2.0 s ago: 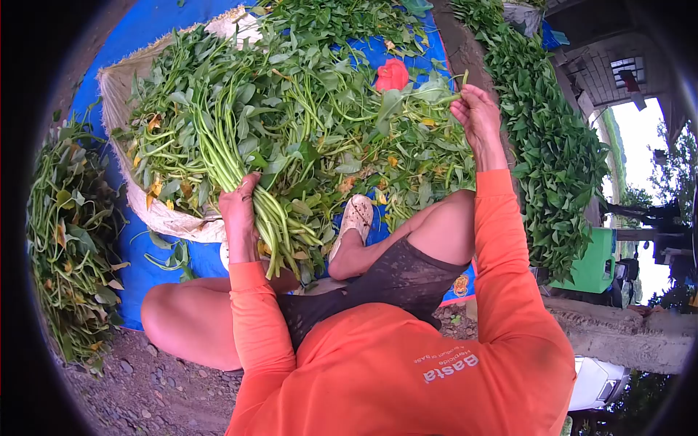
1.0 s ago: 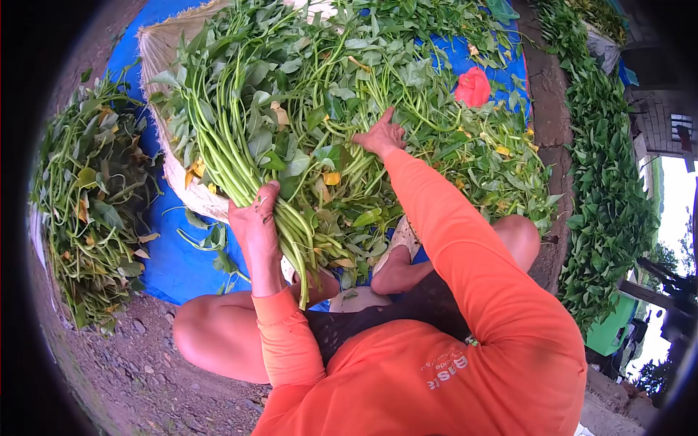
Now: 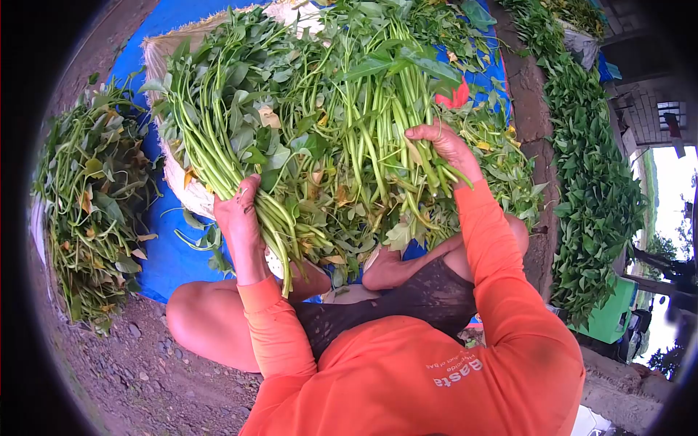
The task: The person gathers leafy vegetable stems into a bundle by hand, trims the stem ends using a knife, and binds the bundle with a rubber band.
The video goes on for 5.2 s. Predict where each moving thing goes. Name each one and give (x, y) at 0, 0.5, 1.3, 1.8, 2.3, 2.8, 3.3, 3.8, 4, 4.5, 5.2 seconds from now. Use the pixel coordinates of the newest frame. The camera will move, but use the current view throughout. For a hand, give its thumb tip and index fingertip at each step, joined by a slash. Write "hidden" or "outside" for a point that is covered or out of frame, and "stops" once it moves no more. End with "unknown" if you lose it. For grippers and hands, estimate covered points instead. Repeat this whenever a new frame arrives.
bundle of leafy green stems: (218, 161) (207, 168) (253, 165) (305, 171) (303, 168) (303, 167) (305, 170) (278, 160) (279, 161) (264, 165) (256, 164)
handful of leafy green stems: (409, 109) (357, 133) hidden hidden hidden hidden hidden hidden hidden hidden hidden
leafy green stem: hidden hidden (399, 112) (319, 159) hidden hidden hidden hidden hidden hidden hidden
left hand: (254, 176)/(241, 170) (243, 182)/(235, 181) (283, 187)/(277, 185) (329, 195)/(324, 187) (331, 197)/(325, 184) (331, 201)/(326, 188) (328, 194)/(325, 190) (307, 184)/(309, 176) (315, 183)/(310, 176) (303, 185)/(297, 182) (286, 177)/(290, 175)
right hand: (408, 133)/(402, 119) (354, 186)/(358, 184) (426, 181)/(423, 168) (343, 214)/(346, 203) (342, 205)/(340, 191) (343, 203)/(338, 195) (351, 216)/(346, 212) (399, 239)/(396, 225) (364, 249)/(368, 231) (357, 258)/(358, 254) (435, 195)/(438, 191)

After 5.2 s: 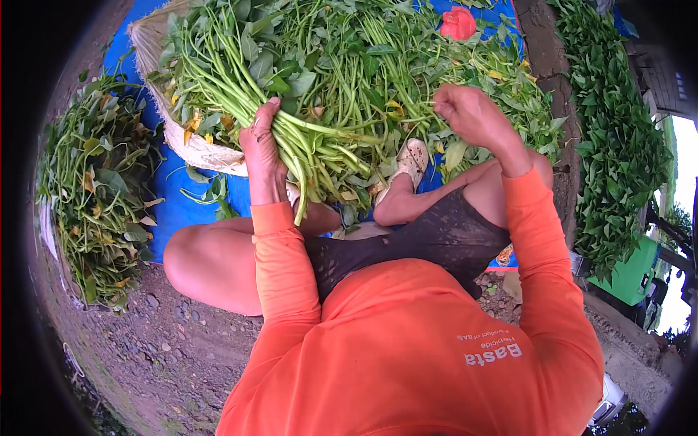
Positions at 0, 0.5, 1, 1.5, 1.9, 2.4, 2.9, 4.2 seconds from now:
bundle of leafy green stems: (242, 93) (228, 96) (247, 87) (314, 96) (323, 109) (331, 103) (269, 87) (220, 95)
leafy green stem: hidden (344, 83) (400, 36) (335, 99) hidden hidden hidden hidden
left hand: (275, 100)/(280, 100) (261, 103)/(257, 104) (282, 104)/(276, 103) (337, 119)/(340, 117) (348, 133)/(342, 132) (356, 134)/(352, 130) (311, 107)/(307, 108) (259, 106)/(254, 110)
right hand: (440, 107)/(444, 104) (357, 111)/(361, 107) (410, 65)/(404, 59) (354, 130)/(356, 126) (351, 147)/(351, 145) (351, 21)/(356, 18) (364, 176)/(371, 167) (346, 121)/(354, 125)

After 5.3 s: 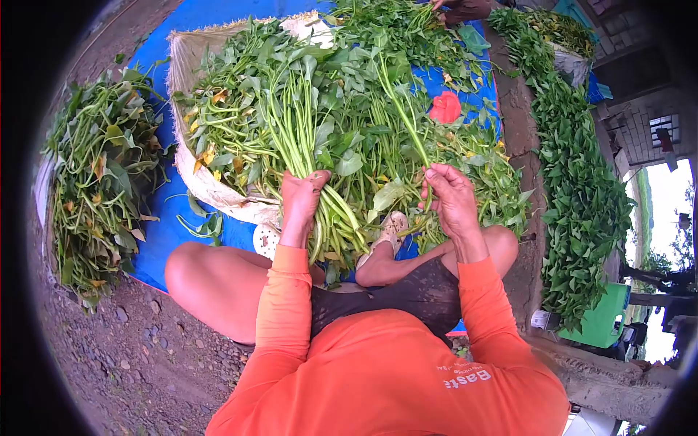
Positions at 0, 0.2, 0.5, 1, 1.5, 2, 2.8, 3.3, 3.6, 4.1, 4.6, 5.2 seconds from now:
bundle of leafy green stems: (297, 144) (305, 147) (310, 146) (305, 145) (324, 152) (304, 140) (271, 153) (268, 143) (270, 147) (301, 154) (319, 174) (331, 169)
leafy green stem: (404, 118) (376, 133) (337, 149) hidden hidden hidden hidden hidden hidden hidden hidden hidden
leafy green stem: hidden hidden hidden hidden hidden hidden hidden (360, 145) (403, 134) (379, 111) hidden hidden
left hand: (327, 175)/(318, 169) (336, 172)/(327, 165) (340, 166)/(331, 156) (336, 167)/(325, 157) (346, 177)/(334, 165) (331, 171)/(321, 160) (301, 183)/(298, 182) (299, 168)/(290, 164) (299, 172)/(289, 170) (325, 182)/(312, 176) (338, 194)/(339, 196) (343, 207)/(342, 210)
right hand: (429, 172)/(425, 168) (395, 182)/(392, 178) (359, 197)/(357, 195) (378, 213)/(376, 216) (385, 249)/(389, 246) (414, 189)/(414, 180) (361, 152)/(358, 153) (350, 169)/(356, 177) (419, 158)/(417, 156) (399, 162)/(402, 152) (349, 208)/(346, 213) (349, 115)/(346, 123)

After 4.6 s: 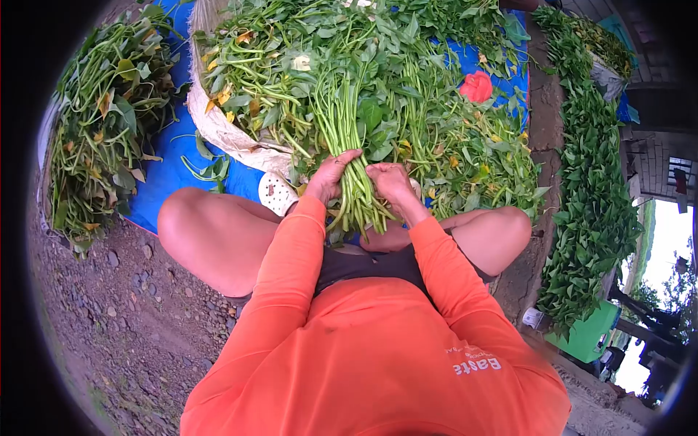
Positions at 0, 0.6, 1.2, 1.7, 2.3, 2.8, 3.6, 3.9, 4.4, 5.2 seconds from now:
bundle of leafy green stems: (341, 126) (357, 121) (283, 107) (274, 93) (309, 93) (355, 101) (263, 84) (278, 87) (313, 91) (356, 122)
leafy green stem: hidden hidden hidden (367, 94) (420, 58) (384, 89) hidden hidden hidden hidden
leafy green stem: hidden hidden hidden hidden hidden hidden hidden (394, 109) (444, 127) (376, 134)
left hand: (360, 150)/(359, 152) (365, 163)/(362, 167) (308, 138)/(310, 140) (301, 129)/(303, 132) (333, 134)/(333, 136) (376, 142)/(374, 138) (298, 117)/(301, 123) (307, 120)/(309, 124) (334, 127)/(335, 133) (371, 149)/(374, 154)
right hand: (368, 167)/(364, 172) (385, 71)/(379, 79) (383, 101)/(383, 104) (350, 115)/(353, 119) (419, 112)/(419, 106) (379, 151)/(374, 146) (375, 137)/(378, 136) (391, 124)/(392, 122) (452, 148)/(448, 145) (377, 163)/(375, 161)

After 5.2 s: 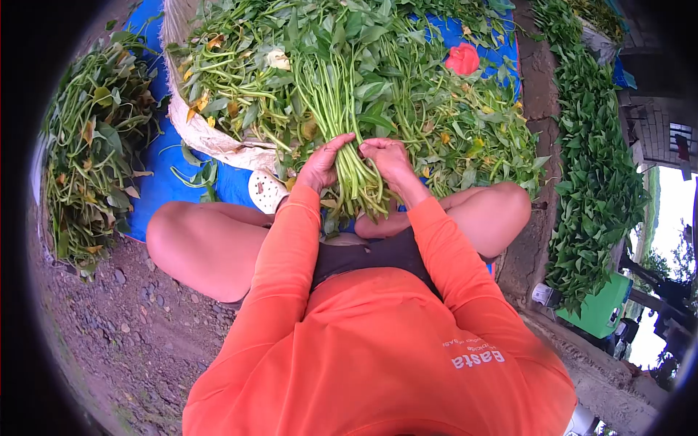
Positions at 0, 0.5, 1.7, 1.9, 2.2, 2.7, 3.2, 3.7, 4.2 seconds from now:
bundle of leafy green stems: (333, 109) (328, 116) (270, 87) (285, 86) (305, 89) (323, 112) (321, 105) (301, 83) (293, 90)
leafy green stem: hidden hidden (410, 84) (444, 64) (442, 49) (342, 116) hidden hidden hidden
left hand: (350, 134)/(355, 139) (350, 141)/(350, 143) (300, 113)/(300, 115) (313, 116)/(314, 119) (334, 120)/(335, 123) (338, 132)/(341, 135) (342, 129)/(341, 132) (319, 110)/(320, 114) (316, 116)/(320, 117)
right hand: (360, 148)/(358, 146) (356, 159)/(355, 158) (427, 106)/(427, 108) (461, 115)/(459, 110) (459, 120)/(463, 108) (363, 171)/(356, 165) (375, 184)/(382, 187) (451, 152)/(456, 136) (358, 173)/(353, 169)

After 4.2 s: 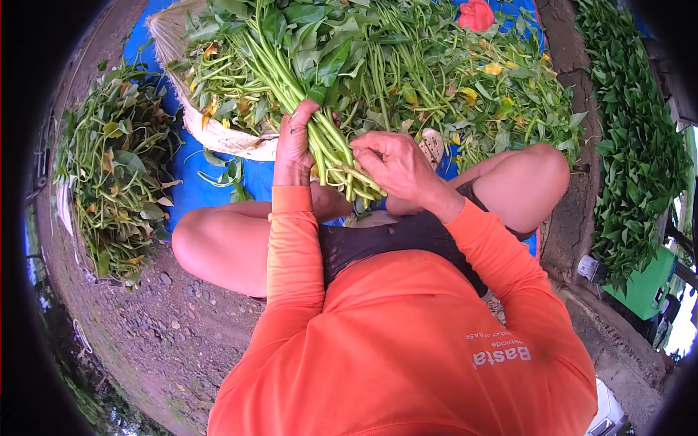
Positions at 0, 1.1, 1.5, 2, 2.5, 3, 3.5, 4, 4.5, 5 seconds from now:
bundle of leafy green stems: (284, 81) (248, 76) (268, 72) (285, 77) (296, 81) (270, 88) (196, 100) (210, 91) (259, 62) (272, 69)
leafy green stem: hidden (423, 59) (449, 45) outside (318, 66) hidden hidden hidden hidden hidden
leafy green stem: hidden hidden hidden hidden hidden hidden hidden (358, 91) (340, 2) (301, 50)
left hand: (313, 102)/(319, 100) (289, 88)/(292, 89) (302, 90)/(306, 88) (322, 99)/(323, 99) (329, 99)/(331, 98) (303, 103)/(299, 102) (231, 108)/(230, 111) (250, 103)/(251, 105) (302, 92)/(293, 92) (312, 95)/(316, 95)
right hand: (362, 153)/(358, 149) (434, 72)/(431, 74) (484, 55)/(477, 55) (456, 27)/(455, 22) (341, 107)/(347, 99) (362, 99)/(359, 98) (342, 154)/(347, 153) (391, 111)/(381, 112) (356, 66)/(353, 56) (337, 99)/(333, 98)

